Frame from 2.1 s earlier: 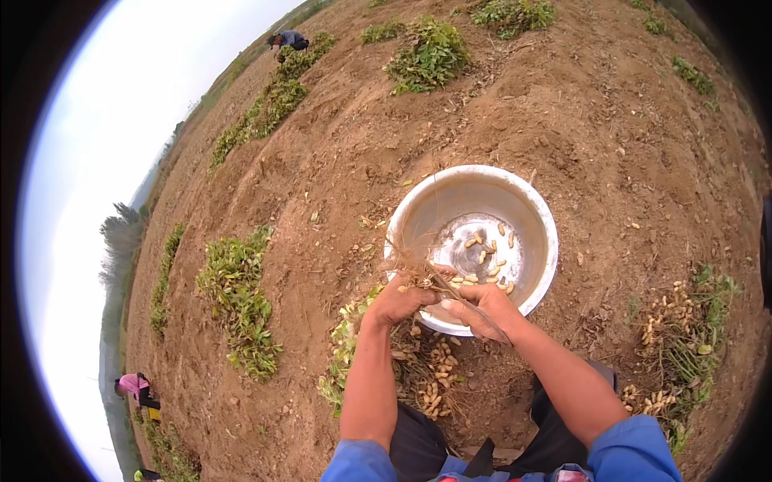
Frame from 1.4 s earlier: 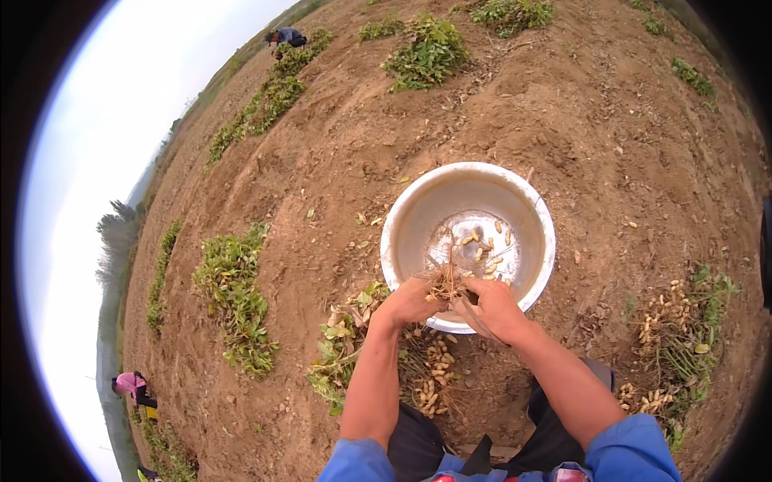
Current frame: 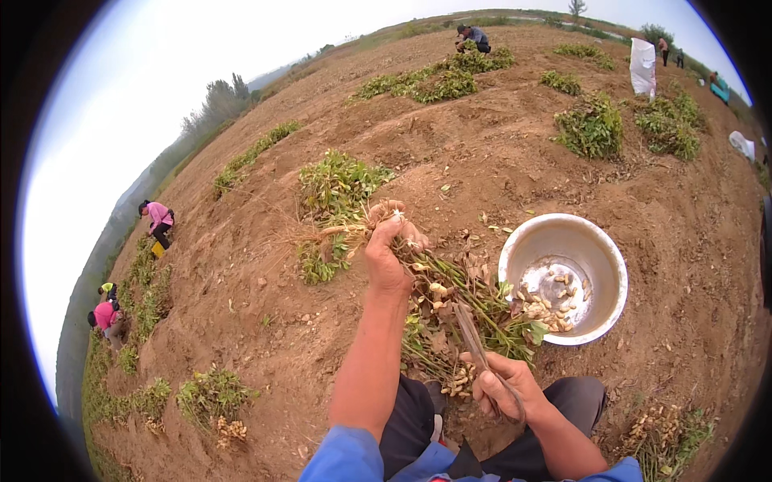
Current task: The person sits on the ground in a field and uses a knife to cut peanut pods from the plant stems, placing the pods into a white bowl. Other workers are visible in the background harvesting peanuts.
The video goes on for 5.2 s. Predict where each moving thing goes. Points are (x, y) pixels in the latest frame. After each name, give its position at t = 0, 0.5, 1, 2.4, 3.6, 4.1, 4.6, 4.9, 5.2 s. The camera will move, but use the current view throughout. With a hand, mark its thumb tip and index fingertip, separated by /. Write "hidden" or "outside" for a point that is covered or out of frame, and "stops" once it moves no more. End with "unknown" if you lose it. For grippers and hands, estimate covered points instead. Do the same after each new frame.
metal scissors: (480, 355) (459, 356) (467, 337) (572, 310) (551, 306) (544, 305) stops
peanut plant bunch with long roots: (440, 275) (429, 284) (436, 288) (533, 303) (534, 302) (526, 300) (527, 303) stops
left hand: (394, 217)/(401, 202) (406, 238)/(401, 224) (433, 240)/(426, 226) (564, 282)/(559, 258) (537, 252)/(539, 252) (529, 249)/(532, 249) (534, 254)/(536, 255) stops
right hand: (481, 374)/(464, 359) (454, 371)/(453, 363) (464, 349)/(459, 342) (575, 303)/(559, 315) (547, 326)/(561, 305) (540, 327)/(553, 306) stops

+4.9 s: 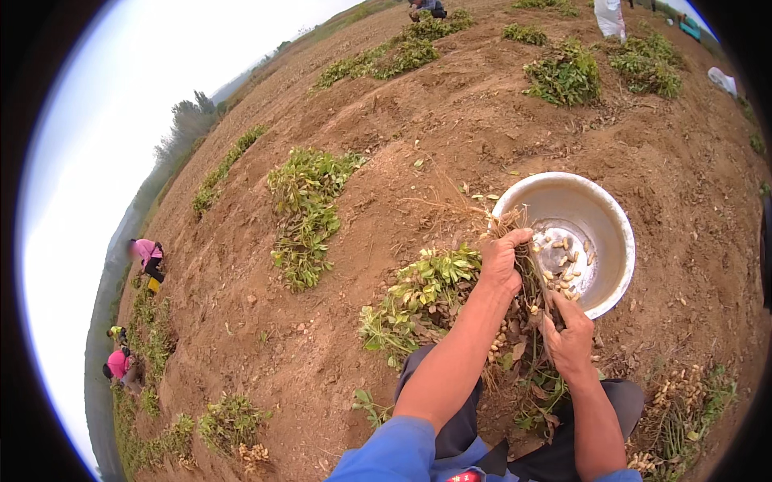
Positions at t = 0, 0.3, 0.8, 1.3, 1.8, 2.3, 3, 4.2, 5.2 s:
metal scissors: (544, 293) (541, 293) (537, 294) (543, 296) (544, 294) (544, 296) (576, 272) (533, 286) (583, 281)
peanut plant bunch with long roots: (528, 295) (528, 293) (519, 289) (515, 294) (513, 297) (507, 295) (504, 298) (498, 301) (223, 363)
left hand: (526, 227)/(526, 229) (523, 228)/(523, 228) (515, 230)/(516, 227) (504, 226)/(507, 226) (516, 233)/(519, 229) (522, 243)/(512, 210) (490, 232)/(495, 226) (451, 210)/(486, 209) (212, 364)/(187, 357)
right hand: (545, 316)/(552, 292) (543, 317)/(551, 292) (535, 317)/(546, 291) (539, 305)/(535, 293) (543, 302)/(535, 292) (559, 294)/(531, 293) (587, 259)/(564, 268) (525, 303)/(522, 293) (572, 292)/(579, 264)

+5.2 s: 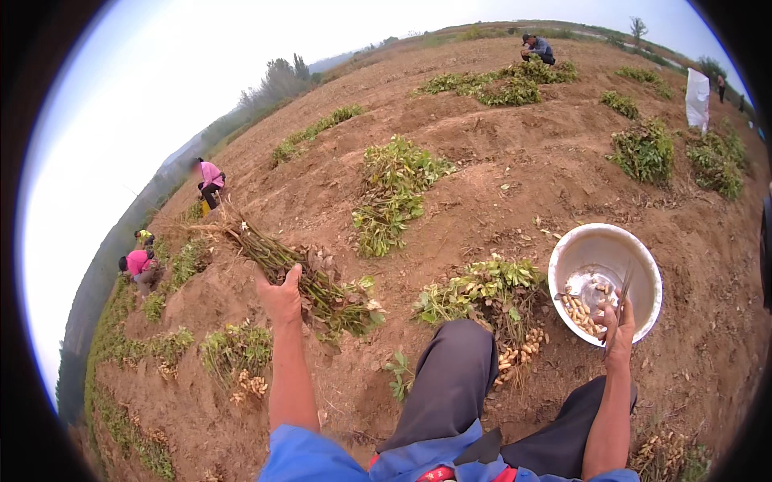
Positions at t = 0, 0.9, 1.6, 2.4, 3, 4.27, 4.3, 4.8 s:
metal scissors: (620, 301) (689, 398) (687, 435) (682, 413) (672, 401) (602, 369) (599, 368) (590, 375)
white metal basin: (604, 284) (604, 284) (604, 284) (604, 284) (604, 284) (603, 287) (602, 287) (588, 294)
peanut plant bunch with long roots: (296, 275) (416, 264) stops
leafy peanut plant bunch with pods: hidden (458, 328) (447, 335) (431, 343) (381, 332) (411, 350) stops
left hand: (296, 265)/(270, 252) (399, 296)/(398, 299) (466, 350)/(478, 344) (452, 357)/(451, 334) (405, 332)/(386, 316) (436, 366)/(422, 334) (434, 365)/(421, 333) (429, 361)/(419, 342)
right hand: (611, 305)/(619, 290) (679, 393)/(692, 383) (675, 433)/(691, 426) (672, 409)/(686, 402) (664, 395)/(678, 386) (615, 351)/(607, 361) (611, 351)/(604, 361) (593, 358)/(593, 361)

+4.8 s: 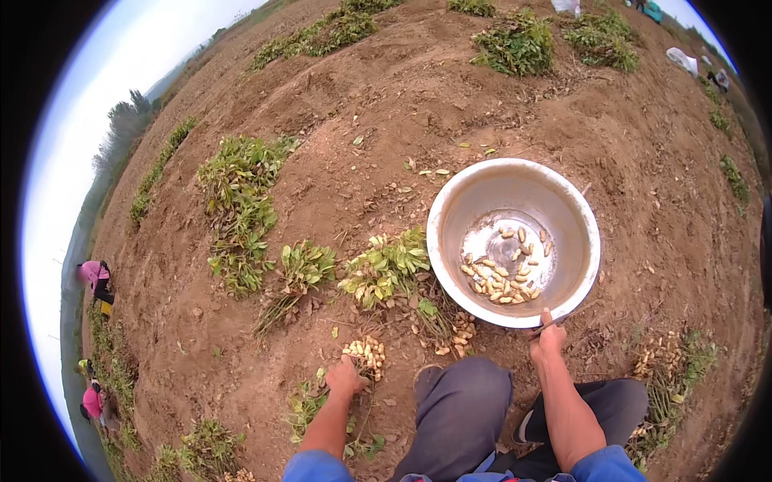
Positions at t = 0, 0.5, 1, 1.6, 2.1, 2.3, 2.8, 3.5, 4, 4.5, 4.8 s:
metal scissors: (549, 325) (574, 341) (534, 274) (541, 276) (525, 293) (521, 297) (531, 296) (562, 291) (525, 317) (528, 311) (540, 298)
white metal basin: (513, 242) (509, 260) stops
leafy peanut plant bunch with pods: (341, 386) (343, 374) (397, 287) (500, 293) (513, 304) (507, 311) (481, 295) (419, 264) (459, 268) (469, 261) (460, 254)
left hand: (367, 380)/(346, 365) (354, 373)/(323, 351) (429, 252)/(420, 229) (495, 232)/(515, 231) (500, 239)/(520, 247) (517, 261)/(519, 262) (492, 255)/(495, 251) (459, 257)/(458, 243) (488, 256)/(478, 231) (492, 238)/(475, 211) (481, 242)/(485, 218)
right hand: (545, 308)/(546, 307) (581, 325)/(569, 334) (506, 300)/(514, 276) (524, 299)/(532, 289) (510, 310)/(521, 296) (503, 324)/(516, 309) (521, 329)/(534, 311) (559, 311)/(571, 308) (533, 319)/(501, 341) (521, 325)/(515, 332) (527, 324)/(540, 313)

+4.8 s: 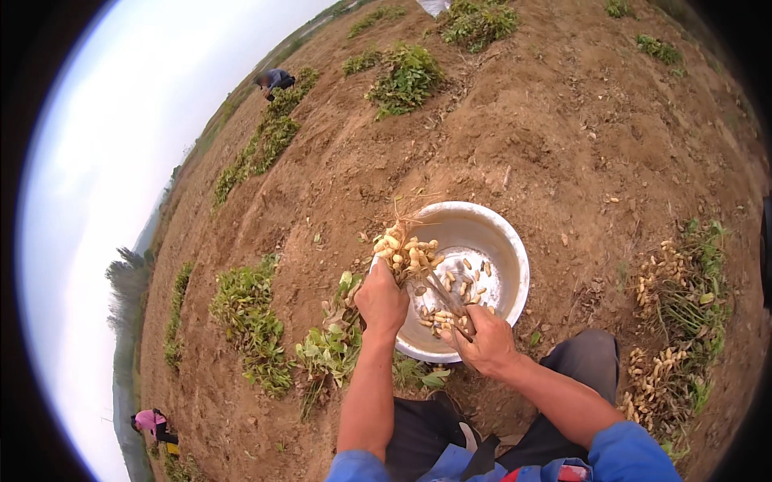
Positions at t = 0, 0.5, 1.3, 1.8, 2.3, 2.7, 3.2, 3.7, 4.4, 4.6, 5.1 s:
metal scissors: (451, 305) (456, 306) (462, 308) (457, 295) (455, 316) (460, 319) (460, 311) (477, 297) (475, 292) (475, 300) (452, 310)
leafy peanut plant bunch with pods: (381, 301) (389, 307) (420, 315) (416, 331) (388, 322) (415, 325) (409, 322) (400, 324) (402, 323) (396, 320) (391, 300)
left hand: (397, 284)/(387, 266) (409, 288)/(399, 274) (444, 302)/(422, 287) (435, 311)/(433, 291) (417, 309)/(401, 289) (436, 314)/(423, 296) (432, 308)/(419, 292) (422, 316)/(420, 305) (424, 305)/(418, 293) (420, 296)/(419, 286) (417, 280)/(398, 273)
right hand: (444, 331)/(463, 316) (447, 324)/(469, 320) (445, 303)/(465, 303) (476, 281)/(438, 321) (444, 318)/(454, 330) (446, 306)/(459, 319) (445, 301)/(460, 319) (470, 307)/(497, 306) (463, 300)/(492, 311) (466, 290)/(473, 317) (467, 296)/(440, 338)

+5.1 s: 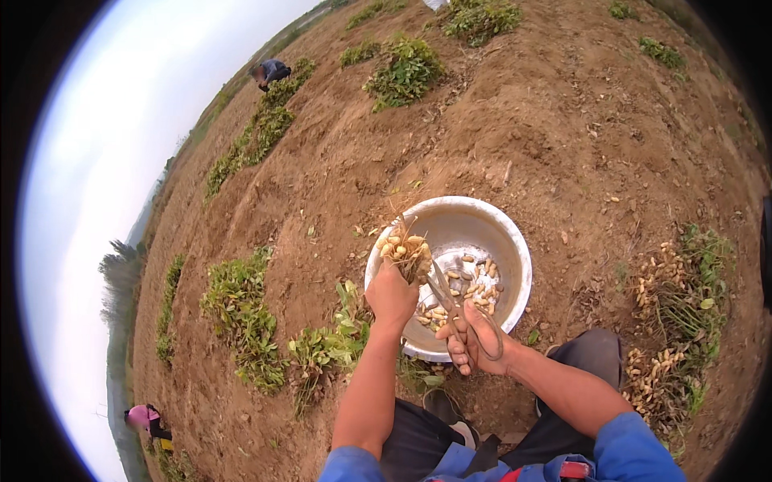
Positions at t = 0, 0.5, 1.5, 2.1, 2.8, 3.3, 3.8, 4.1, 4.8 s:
metal scissors: (454, 310) (453, 313) (466, 292) (462, 279) (473, 273) (464, 273) (467, 279) (467, 280) (463, 295)
leafy peanut plant bunch with pods: (388, 298) (403, 300) (405, 303) (407, 304) (396, 307) (398, 307) (397, 310) (406, 312) (421, 305)
left hand: (415, 277)/(395, 270) (426, 274)/(401, 264) (430, 288)/(416, 275) (437, 282)/(409, 270) (415, 292)/(412, 284) (420, 294)/(414, 284) (418, 297)/(408, 283) (429, 298)/(417, 287) (448, 286)/(425, 283)
right hand: (469, 296)/(440, 338) (446, 319)/(452, 337) (453, 305)/(478, 296) (452, 301)/(472, 288) (463, 298)/(480, 274) (464, 295)/(483, 272) (461, 302)/(482, 279) (459, 299)/(480, 282) (451, 286)/(456, 309)

